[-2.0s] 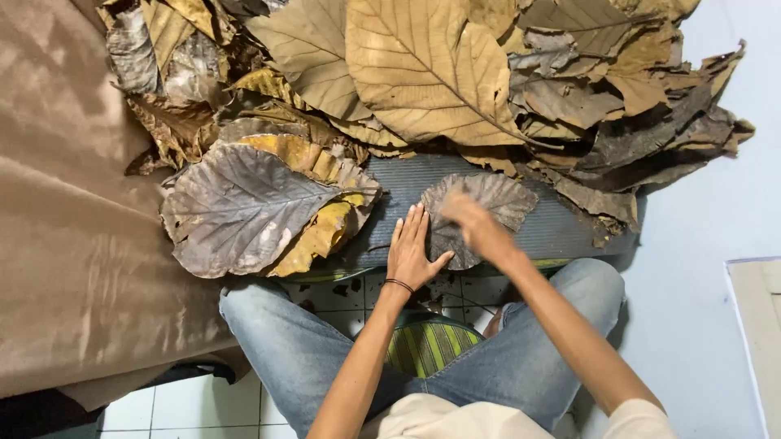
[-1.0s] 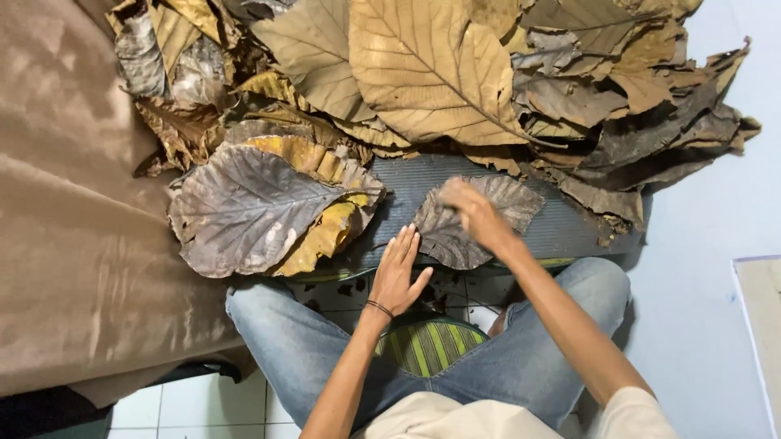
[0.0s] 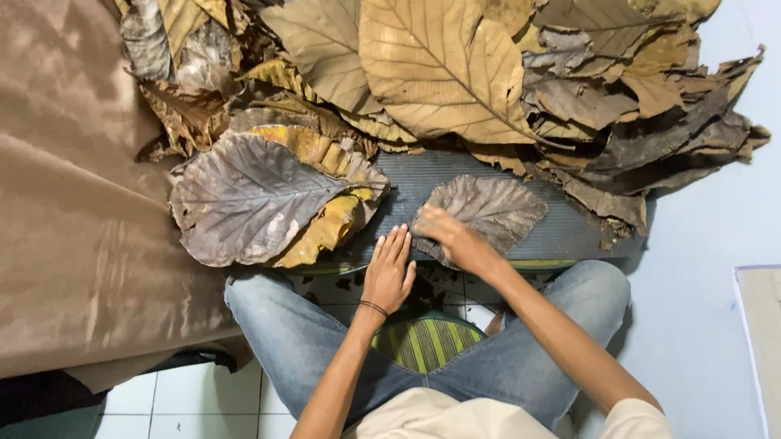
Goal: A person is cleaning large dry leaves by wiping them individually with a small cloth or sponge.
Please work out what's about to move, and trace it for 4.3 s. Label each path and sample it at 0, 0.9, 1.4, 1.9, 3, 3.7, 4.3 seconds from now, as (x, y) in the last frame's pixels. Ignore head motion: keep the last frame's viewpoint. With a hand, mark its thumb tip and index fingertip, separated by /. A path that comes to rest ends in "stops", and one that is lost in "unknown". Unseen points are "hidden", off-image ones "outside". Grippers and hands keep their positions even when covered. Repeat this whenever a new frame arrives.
small grey-beige cloth: (422, 223) (429, 236) (433, 243) (469, 239) (507, 211) (519, 207) (521, 212)
right hand: (442, 240)/(412, 228) (459, 216)/(436, 205) (460, 261)/(431, 245) (486, 269)/(456, 255) (507, 236)/(484, 223) (520, 233)/(496, 222) (521, 240)/(501, 223)

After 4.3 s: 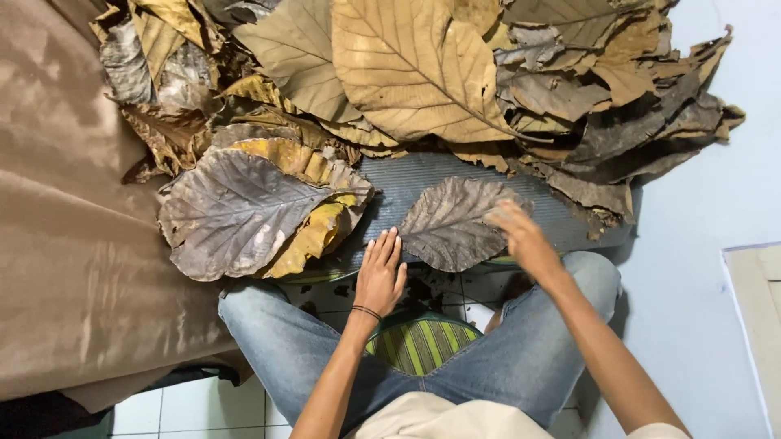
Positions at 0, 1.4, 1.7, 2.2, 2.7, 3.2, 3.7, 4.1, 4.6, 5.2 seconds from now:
small grey-beige cloth: (505, 206) (448, 216) (507, 201) (505, 200) (452, 213) (439, 221) (511, 197) (424, 231) (447, 217) (462, 223)
right hand: (507, 234)/(485, 218) (458, 238)/(433, 227) (504, 225)/(485, 210) (505, 226)/(483, 211) (457, 238)/(437, 221) (448, 236)/(422, 230) (512, 219)/(497, 205) (439, 251)/(412, 238) (452, 245)/(429, 229) (468, 247)/(446, 234)

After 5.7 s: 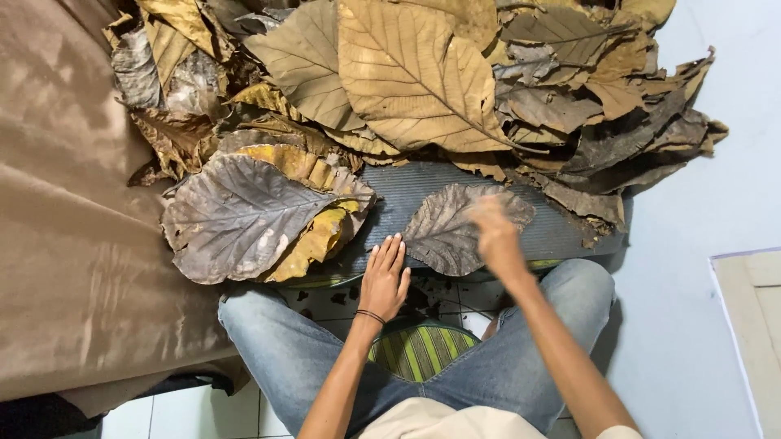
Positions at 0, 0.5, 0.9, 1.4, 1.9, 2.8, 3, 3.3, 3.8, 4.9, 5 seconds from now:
small grey-brown dry leaf: (461, 228) (461, 226) (459, 225) (463, 227) (462, 227) (470, 223) (469, 227) (472, 225) (478, 205) stops
small grey-beige cloth: (484, 205) (459, 194) (465, 191) (476, 195) (475, 201) (464, 234) (477, 254) (446, 236) (452, 221) (456, 223) (435, 213)
left hand: (410, 271)/(404, 244) (409, 269)/(405, 243) (409, 269)/(406, 243) (409, 270)/(405, 244) (409, 270)/(405, 244) (410, 269)/(406, 243) (409, 269)/(405, 244) (410, 269)/(406, 243) (415, 252)/(412, 228) (403, 242)/(405, 221) (403, 242)/(405, 220)
right hand: (481, 223)/(460, 214) (461, 220)/(441, 204) (468, 208)/(451, 195) (476, 213)/(458, 202) (477, 223)/(455, 208) (450, 255)/(431, 240) (469, 283)/(444, 267) (443, 261)/(415, 249) (451, 244)/(425, 232) (455, 247)/(428, 236) (434, 239)/(407, 227)

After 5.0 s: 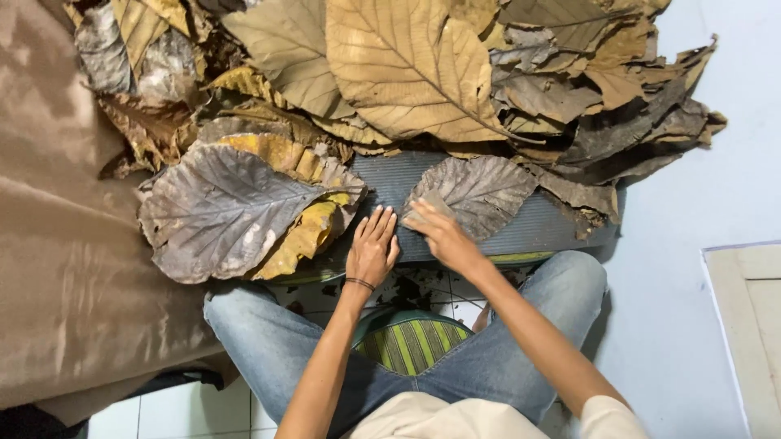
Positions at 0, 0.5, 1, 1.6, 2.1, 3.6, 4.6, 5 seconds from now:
small grey-brown dry leaf: (472, 196) (470, 199) (468, 200) (470, 202) (468, 205) (466, 210) (273, 212) (223, 211)
small grey-beige cloth: (428, 207) (460, 216) (479, 220) (479, 202) (505, 203) (533, 205) (561, 217) (561, 217)
left hand: (396, 238)/(398, 214) (396, 239)/(403, 218) (397, 239)/(403, 219) (397, 240)/(403, 219) (396, 239)/(403, 219) (401, 236)/(405, 220) (167, 245)/(169, 229) (141, 241)/(138, 222)
right hand: (427, 234)/(400, 222) (458, 240)/(432, 225) (476, 248)/(448, 236) (474, 226)/(457, 213) (499, 225)/(483, 211) (534, 200)/(533, 186) (330, 161)/(333, 166) (284, 181)/(291, 166)

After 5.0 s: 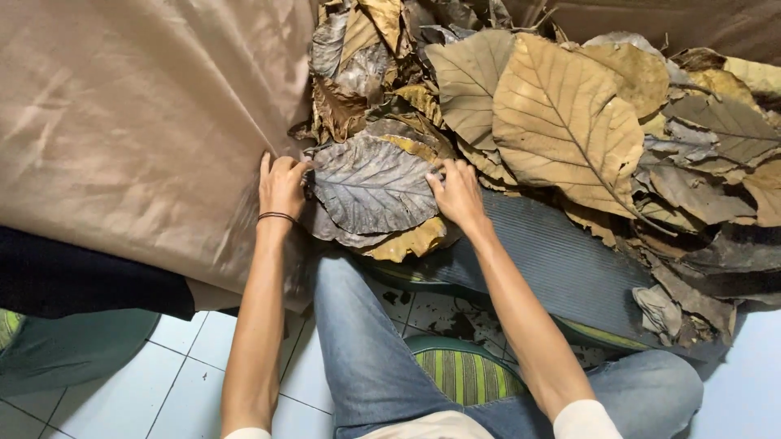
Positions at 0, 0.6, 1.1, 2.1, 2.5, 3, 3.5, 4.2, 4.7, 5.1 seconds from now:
small grey-brown dry leaf: (372, 185) (392, 187) stops
large tan leaf with pale brown reverse: (567, 124) (567, 124) (567, 124) (567, 124) (567, 124) (613, 116) (563, 127) (627, 146) (578, 233) (560, 261)
left hand: (302, 184)/(309, 169) (375, 188)/(361, 162) (376, 191)/(365, 164) (381, 191)/(369, 163) (399, 184)/(388, 155) (528, 112)/(526, 81) (514, 116)/(503, 103) (570, 110)/(557, 78) (515, 199)/(506, 159) (498, 240)/(509, 212)
right hand: (430, 180)/(439, 170) (391, 190)/(397, 166) (392, 195)/(400, 169) (390, 195)/(395, 170) (436, 175)/(437, 154) (652, 192)/(657, 178) (639, 220)/(644, 210) (729, 262)/(738, 247) (720, 286)/(712, 292) (700, 291)/(700, 283)

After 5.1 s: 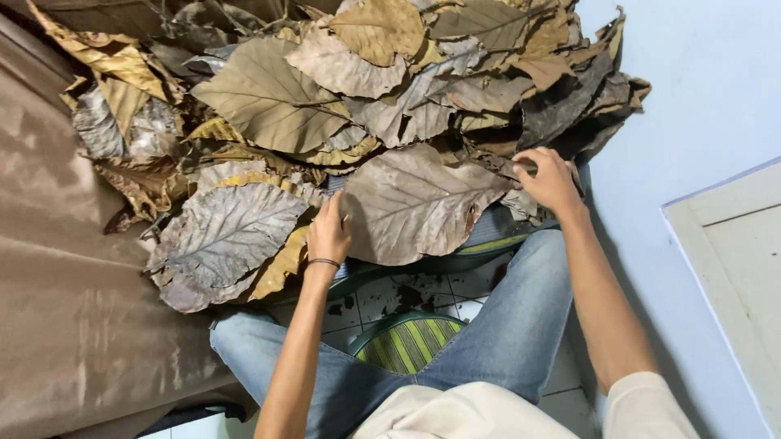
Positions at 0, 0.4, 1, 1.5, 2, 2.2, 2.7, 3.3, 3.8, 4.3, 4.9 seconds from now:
small grey-beige cloth: (521, 205) (516, 200) (542, 176) (458, 192) (453, 200) (443, 212) (435, 229) (427, 225) (431, 208) (443, 201) (413, 236)
large tan leaf with pale brown reverse: (417, 204) (427, 211) (438, 207) (432, 208) (433, 206) (438, 205) stops
left hand: (350, 219)/(344, 191) (388, 236)/(378, 211) (409, 231)/(394, 200) (406, 231)/(392, 201) (405, 229)/(391, 198) (405, 227)/(391, 197) (405, 228)/(392, 198) (390, 223)/(388, 198) stops
right hand: (515, 169)/(514, 163) (514, 206)/(517, 189) (538, 189)/(540, 176) (456, 195)/(446, 183) (452, 209)/(441, 199) (434, 222)/(422, 211) (435, 240)/(416, 232) (425, 231)/(414, 218) (426, 218)/(417, 203) (436, 210)/(429, 194) (408, 250)/(397, 238)

